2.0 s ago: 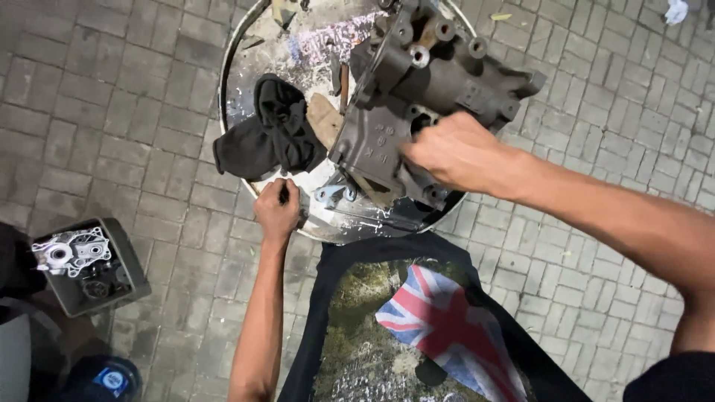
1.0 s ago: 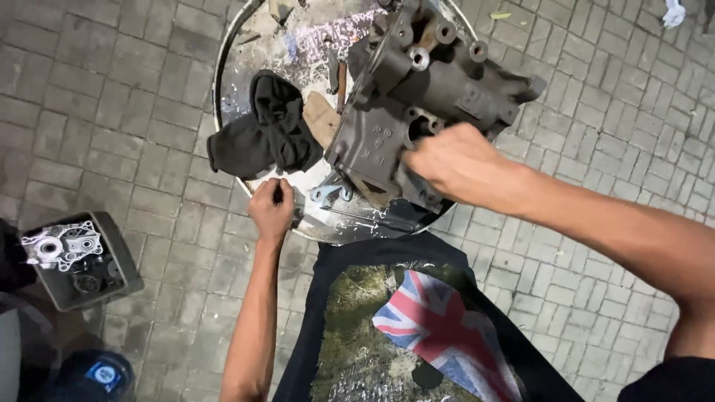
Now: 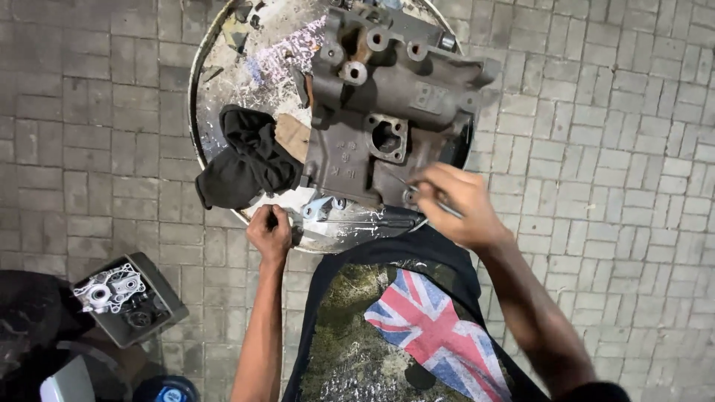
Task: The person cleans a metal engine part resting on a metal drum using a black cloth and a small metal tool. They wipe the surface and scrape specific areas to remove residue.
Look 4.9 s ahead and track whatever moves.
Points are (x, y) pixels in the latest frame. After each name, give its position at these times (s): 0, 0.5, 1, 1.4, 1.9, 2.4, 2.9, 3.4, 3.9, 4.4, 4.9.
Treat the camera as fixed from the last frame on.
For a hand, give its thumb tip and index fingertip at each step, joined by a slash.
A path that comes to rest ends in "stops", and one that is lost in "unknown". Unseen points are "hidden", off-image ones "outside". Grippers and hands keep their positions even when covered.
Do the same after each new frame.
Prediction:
thin metal scraper tool: (430, 197) (409, 166) (408, 174) (405, 169) (410, 171) (477, 175) (471, 216) (411, 193) (411, 195) (408, 192) (404, 197)
right hand: (419, 187)/(408, 187) (407, 167)/(419, 167) (395, 176)/(390, 170) (392, 173)/(396, 172) (392, 167)/(386, 172) (463, 152)/(446, 155) (466, 197)/(446, 200) (403, 191)/(400, 189) (406, 194)/(403, 194) (404, 195)/(403, 195) (396, 198)/(397, 196)

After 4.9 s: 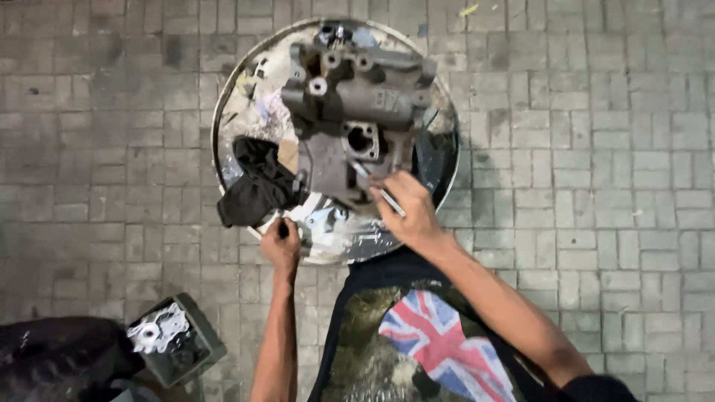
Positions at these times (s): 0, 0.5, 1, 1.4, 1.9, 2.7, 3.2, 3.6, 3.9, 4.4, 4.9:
thin metal scraper tool: (379, 189) (391, 197) (389, 194) (378, 189) (371, 185) (371, 187) (381, 195) (374, 189) stops
right hand: (372, 190)/(373, 189) (376, 190)/(381, 188) (378, 185)/(379, 188) (372, 189)/(372, 186) (370, 192)/(363, 182) (371, 194)/(363, 181) (382, 192)/(368, 176) (379, 203)/(379, 188) (368, 193)/(368, 187) (378, 194)/(373, 191) (378, 197)/(371, 188)

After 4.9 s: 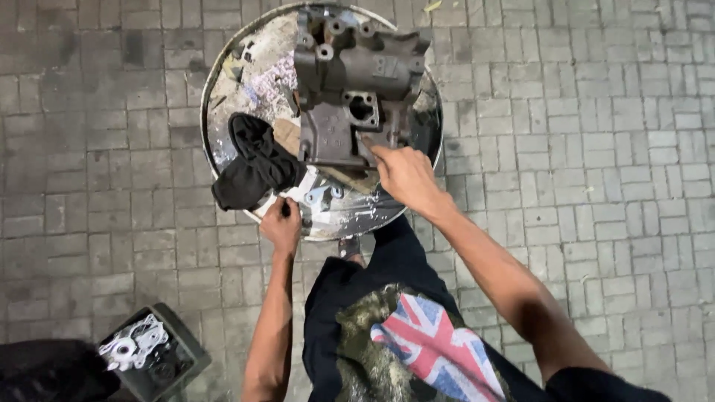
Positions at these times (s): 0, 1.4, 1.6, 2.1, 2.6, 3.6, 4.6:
thin metal scraper tool: (374, 156) (371, 150) (372, 150) (373, 152) (371, 153) (371, 152) (371, 141)

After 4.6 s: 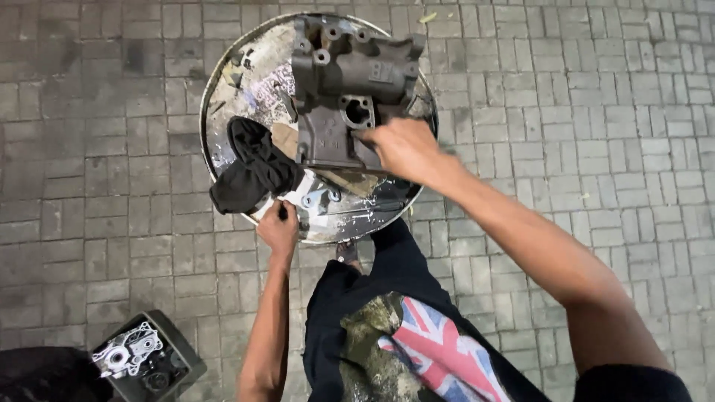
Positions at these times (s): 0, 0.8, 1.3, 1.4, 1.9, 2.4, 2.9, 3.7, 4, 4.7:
thin metal scraper tool: (366, 142) (366, 157) hidden hidden hidden hidden hidden (373, 163) (377, 161) (371, 146)
right hand: (379, 153)/(368, 149) (374, 166)/(365, 161) (383, 158)/(372, 155) (382, 155)/(372, 152) (367, 172)/(360, 164) (385, 163)/(376, 154) (380, 158)/(368, 154) (386, 170)/(386, 170) (386, 165)/(387, 166) (384, 159)/(377, 157)

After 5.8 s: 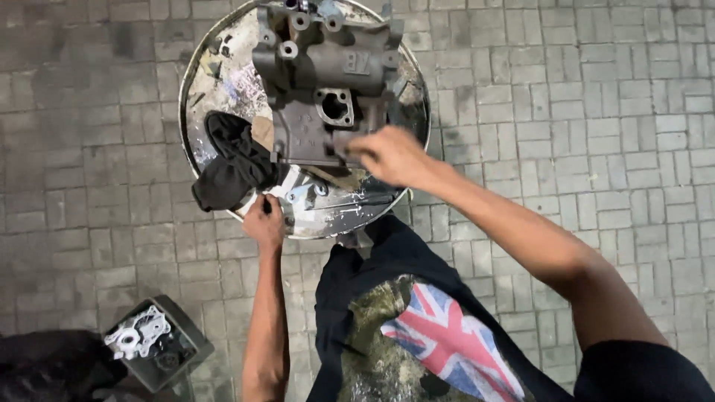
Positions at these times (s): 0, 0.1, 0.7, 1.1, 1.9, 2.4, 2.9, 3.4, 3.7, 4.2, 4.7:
thin metal scraper tool: (353, 154) (348, 173) hidden hidden hidden hidden (347, 130) (345, 135) (368, 150) (364, 140) (353, 144)
left hand: (266, 195)/(271, 206) (267, 195)/(270, 205) (263, 197)/(266, 209) (264, 197)/(266, 210) (261, 198)/(268, 212) (262, 197)/(267, 211) (262, 198)/(268, 212) (263, 199)/(269, 213) (264, 199)/(268, 211) (269, 200)/(271, 211) (324, 239)/(333, 224)
right hand: (362, 166)/(345, 156) (360, 185)/(343, 179) (366, 158)/(360, 159) (371, 160)/(369, 158) (362, 128)/(369, 137) (362, 130)/(343, 138) (361, 135)/(364, 140) (359, 138)/(366, 139) (370, 159)/(371, 162) (371, 141)/(354, 145) (374, 144)/(356, 150)

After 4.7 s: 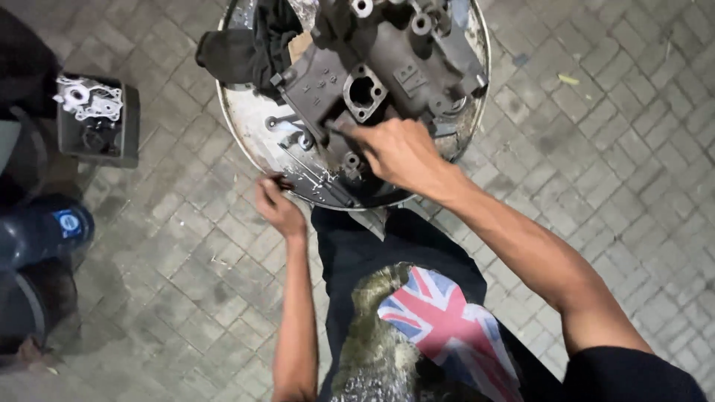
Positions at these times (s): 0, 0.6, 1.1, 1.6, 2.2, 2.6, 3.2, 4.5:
left hand: (262, 180)/(282, 177) (359, 178)/(329, 159) (356, 178)/(329, 160) (359, 179)/(331, 157) (356, 180)/(329, 154) (355, 183)/(327, 153) (355, 179)/(326, 153) (353, 175)/(330, 151)
right hand: (364, 154)/(348, 143) (360, 151)/(336, 141) (364, 152)/(339, 141) (358, 137)/(333, 130) (363, 147)/(346, 145) (360, 120)/(362, 121) (374, 122)/(377, 124) (368, 145)/(369, 146)

